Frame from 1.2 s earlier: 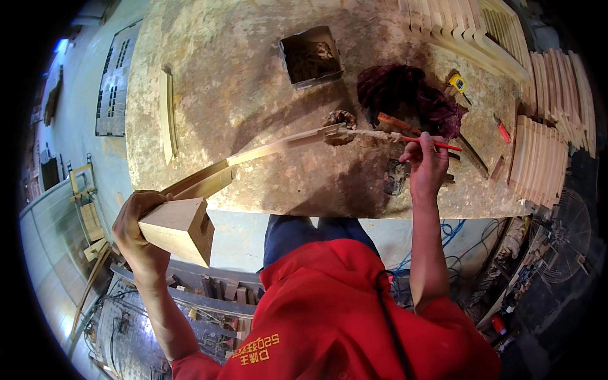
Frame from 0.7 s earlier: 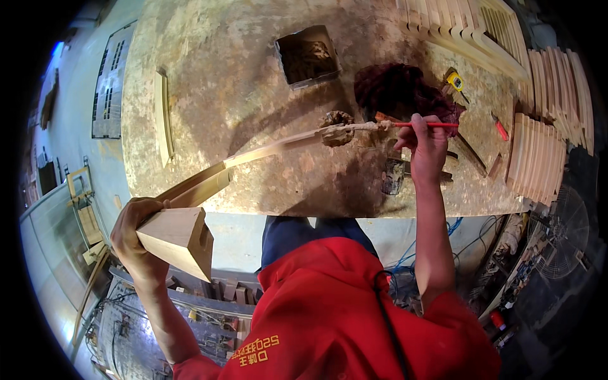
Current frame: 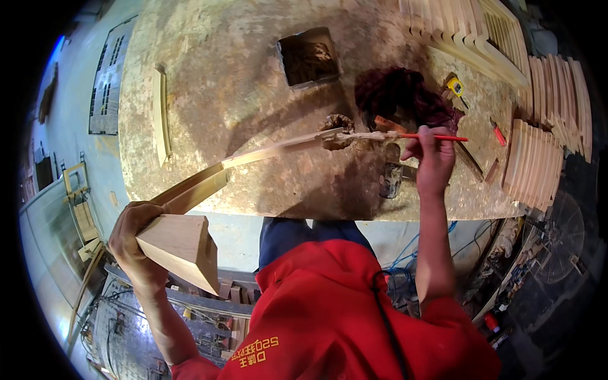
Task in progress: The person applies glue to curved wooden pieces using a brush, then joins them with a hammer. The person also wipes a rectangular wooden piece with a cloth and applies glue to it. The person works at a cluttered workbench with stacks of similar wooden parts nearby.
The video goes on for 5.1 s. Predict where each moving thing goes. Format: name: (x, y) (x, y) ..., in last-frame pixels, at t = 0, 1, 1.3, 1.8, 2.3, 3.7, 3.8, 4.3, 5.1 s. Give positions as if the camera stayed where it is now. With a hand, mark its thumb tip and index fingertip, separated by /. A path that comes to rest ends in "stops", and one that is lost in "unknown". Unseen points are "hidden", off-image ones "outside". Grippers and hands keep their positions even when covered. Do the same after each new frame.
U-shaped wooden frame: (195, 198) (192, 199) (192, 198) (194, 196) (138, 194) (209, 70) stops
red-handled glue brush: (402, 136) (371, 160) (390, 162) (411, 150) (350, 125) (386, 145) (387, 144) (369, 137) (370, 136)
slightly curved wooden rail: (161, 116) (161, 116) (161, 116) (161, 116) (161, 116) (161, 116) (153, 122) (154, 170) (286, 189)
left hand: (165, 220)/(153, 213) (167, 214)/(156, 212) (166, 212)/(155, 210) (166, 207)/(149, 204) (110, 171)/(100, 160) (161, 115)/(152, 120) (160, 116)/(150, 122) (164, 181)/(165, 172) (288, 200)/(278, 197)
right hand: (429, 126)/(425, 135) (363, 157)/(369, 161) (391, 161)/(394, 162) (415, 147)/(414, 152) (330, 149)/(350, 129) (346, 147)/(354, 131) (346, 147)/(354, 131) (354, 157)/(376, 136) (378, 133)/(378, 126)

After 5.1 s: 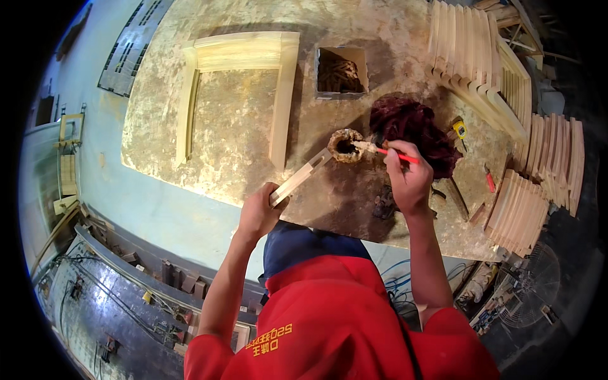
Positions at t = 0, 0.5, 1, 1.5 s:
red-handled glue brush: (384, 152) (399, 164) (409, 163) (400, 143)
slightly curved wooden rail: (287, 188) (297, 183) stops
left hand: (287, 199)/(277, 194) (297, 193)/(287, 186) (296, 189)/(290, 182) (294, 189)/(289, 179)
right hand: (391, 152)/(393, 145) (411, 171)/(411, 167) (433, 165)/(430, 165) (416, 135)/(414, 140)

